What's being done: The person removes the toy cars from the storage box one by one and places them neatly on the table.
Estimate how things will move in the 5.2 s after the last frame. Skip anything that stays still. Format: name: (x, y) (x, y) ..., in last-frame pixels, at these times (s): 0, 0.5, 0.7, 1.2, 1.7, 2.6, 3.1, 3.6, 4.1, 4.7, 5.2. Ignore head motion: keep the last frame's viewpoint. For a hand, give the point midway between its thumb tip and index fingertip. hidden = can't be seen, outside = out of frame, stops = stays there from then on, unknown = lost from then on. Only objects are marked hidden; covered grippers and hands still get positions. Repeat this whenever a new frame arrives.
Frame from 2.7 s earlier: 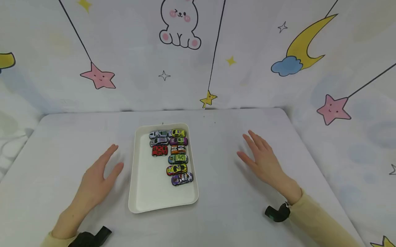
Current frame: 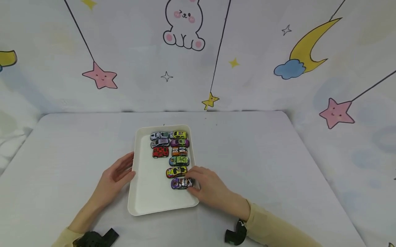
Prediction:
purple and white toy car: (182, 183) (181, 183) (180, 179) (205, 146) (216, 140) (218, 138) stops
right hand: (187, 185) (186, 184) (186, 180) (209, 148) (221, 140) (223, 138) (223, 137) (219, 138) (201, 154) (186, 170) (184, 174)

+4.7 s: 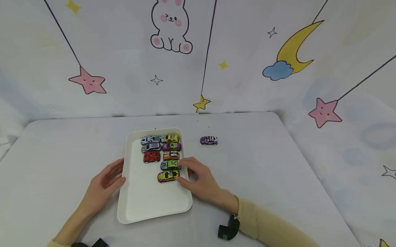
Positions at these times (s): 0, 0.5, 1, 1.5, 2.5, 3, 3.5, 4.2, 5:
yellow toy car with pink trim: (168, 176) (168, 176) (169, 177) (171, 181) (176, 165) (204, 147) (208, 147) stops
right hand: (177, 173) (175, 178) (176, 180) (176, 184) (185, 167) (210, 148) (215, 146) stops

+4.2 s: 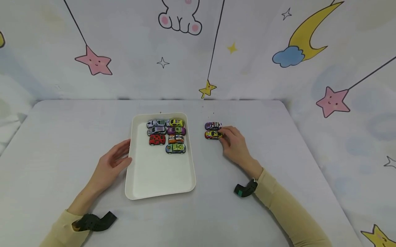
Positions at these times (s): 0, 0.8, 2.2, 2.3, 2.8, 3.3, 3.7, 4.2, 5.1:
green and blue toy car: (176, 148) (176, 148) (176, 148) (176, 148) (176, 148) (176, 150) (176, 145) (184, 141) (203, 139)
right hand: (220, 135) (221, 135) (187, 149) (185, 149) (181, 149) (181, 152) (180, 147) (188, 143) (209, 139)

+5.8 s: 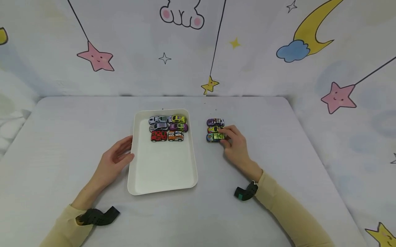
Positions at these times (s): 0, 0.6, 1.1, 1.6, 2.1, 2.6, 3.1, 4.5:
right hand: (221, 136) (224, 138) (224, 138) (223, 138) (224, 138) (225, 138) (225, 137) (179, 136)

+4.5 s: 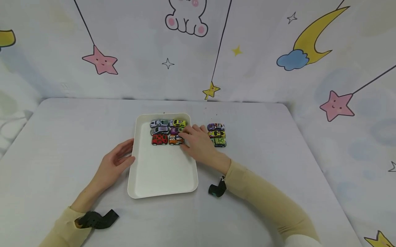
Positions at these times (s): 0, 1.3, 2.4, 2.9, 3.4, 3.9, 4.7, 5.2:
orange and white toy car: (176, 140) (180, 141) (214, 127) (233, 125) stops
right hand: (180, 140) (183, 142) (220, 129) (239, 125) stops

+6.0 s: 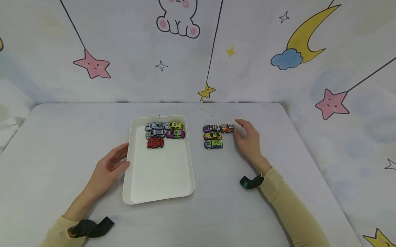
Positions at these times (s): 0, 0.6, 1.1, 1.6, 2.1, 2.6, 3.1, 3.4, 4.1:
purple and green toy car: (175, 134) (175, 134) (175, 134) (174, 134) (174, 135) (173, 136) (175, 131) (185, 133) (216, 135)
right hand: (237, 125) (192, 137) (174, 137) (175, 134) (175, 135) (173, 136) (177, 132) (187, 134) (218, 134)

